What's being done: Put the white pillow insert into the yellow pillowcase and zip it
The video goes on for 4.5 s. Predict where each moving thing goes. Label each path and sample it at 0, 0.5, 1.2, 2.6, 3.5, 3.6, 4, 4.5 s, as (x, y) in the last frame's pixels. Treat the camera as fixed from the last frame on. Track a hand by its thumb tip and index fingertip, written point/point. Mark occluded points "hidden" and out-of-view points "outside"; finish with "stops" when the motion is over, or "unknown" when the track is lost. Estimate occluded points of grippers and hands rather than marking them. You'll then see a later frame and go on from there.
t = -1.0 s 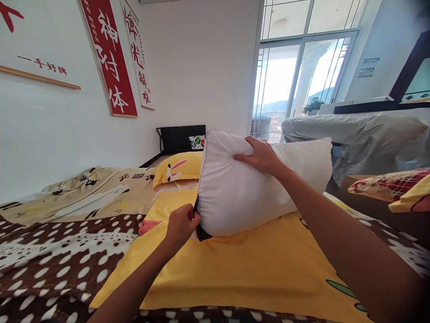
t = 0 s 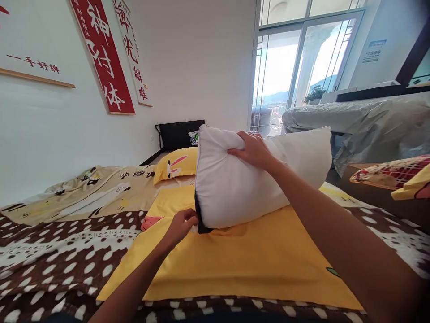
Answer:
white pillow insert: (261, 179) (253, 180) (252, 179) (244, 174) (243, 176) (243, 174) (248, 171) (249, 172)
left hand: (196, 219)/(198, 222) (199, 219)/(194, 219) (193, 232)/(194, 224) (211, 172)/(209, 167) (218, 167)/(218, 160) (219, 168)/(219, 160) (228, 167)/(227, 161) (233, 172)/(232, 165)
right hand: (227, 150)/(234, 143) (213, 160)/(218, 147) (195, 227)/(196, 231) (223, 231)/(234, 237) (230, 242)/(247, 246) (234, 243)/(248, 247) (211, 228)/(225, 235) (214, 225)/(234, 233)

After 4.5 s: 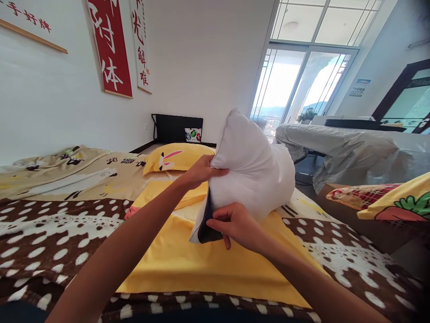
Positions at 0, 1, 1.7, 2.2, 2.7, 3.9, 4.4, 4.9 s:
white pillow insert: (249, 175) (250, 180) (245, 196) (237, 201) (249, 193) (251, 201) (252, 202) (252, 204)
left hand: (234, 173)/(232, 166) (238, 175)/(236, 167) (211, 196)/(209, 184) (208, 212)/(199, 191) unknown
right hand: (207, 222)/(225, 232) (240, 246)/(248, 259) (220, 159)/(226, 149) (197, 172)/(208, 163) (207, 250)/(205, 216) (270, 303)/(245, 287) unknown

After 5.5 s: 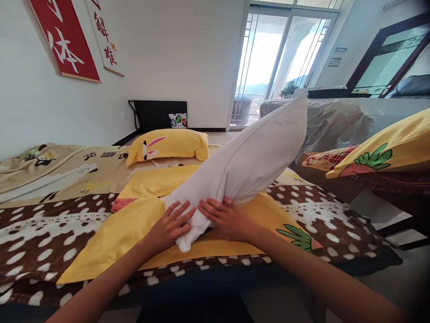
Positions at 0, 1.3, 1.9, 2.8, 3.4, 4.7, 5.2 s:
white pillow insert: (245, 166) (232, 154) (233, 153) (243, 140) (249, 150) hidden hidden
yellow pillowcase: (175, 247) (175, 247) (175, 247) (175, 247) (175, 247) (175, 247) (174, 203)
left hand: (184, 225)/(184, 230) (219, 208)/(218, 174) (204, 179)/(209, 179) (268, 192)/(259, 203) unknown
right hand: (213, 230)/(200, 209) (218, 172)/(217, 172) (223, 180)/(214, 168) unknown

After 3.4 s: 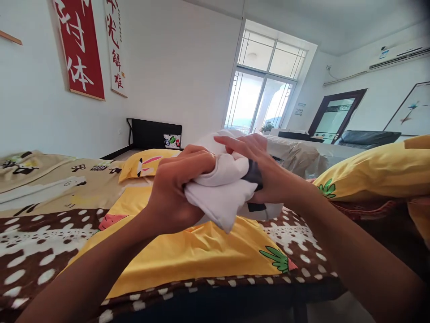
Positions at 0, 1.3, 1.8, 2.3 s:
white pillow insert: (235, 179) hidden hidden (219, 190)
yellow pillowcase: (175, 249) (175, 249) (177, 241) (175, 248)
left hand: (242, 190)/(208, 195) (168, 192)/(172, 192) (176, 204)/(178, 206) (175, 191)/(176, 192)

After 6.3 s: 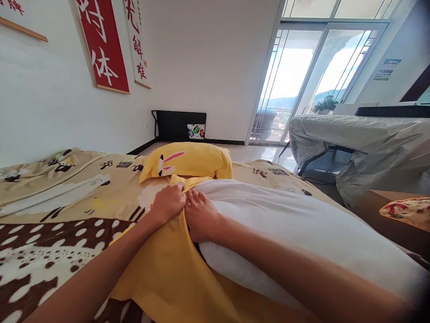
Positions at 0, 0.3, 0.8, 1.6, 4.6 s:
white pillow insert: (296, 238) (289, 248) (282, 247) (318, 258) (335, 287)
yellow pillowcase: (168, 265) (161, 275) (164, 255) (169, 225) (166, 296)
left hand: (185, 194)/(185, 196) (183, 205)/(184, 205) unknown
right hand: (189, 229)/(185, 201) (196, 269)/(191, 227) (227, 200)/(217, 187) (215, 209)/(212, 205) (248, 280)/(229, 254)

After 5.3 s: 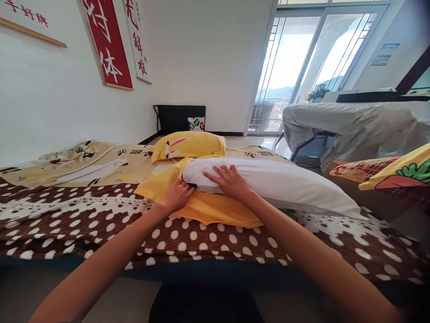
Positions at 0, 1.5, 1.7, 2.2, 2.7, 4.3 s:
white pillow insert: (269, 183) (268, 189) (271, 189) (270, 183) (259, 184) (251, 190)
yellow pillowcase: (188, 199) (190, 199) (192, 205) (195, 200) (198, 203) (186, 199)
left hand: (190, 193)/(192, 192) (212, 196)/(210, 194) (206, 189)/(206, 190) (221, 197)/(218, 194) (213, 179)/(209, 182) unknown
right hand: (220, 180)/(204, 173) (211, 192)/(210, 192) (213, 191)/(211, 190) (239, 183)/(223, 176) (234, 194)/(231, 194) (220, 197)/(219, 200)

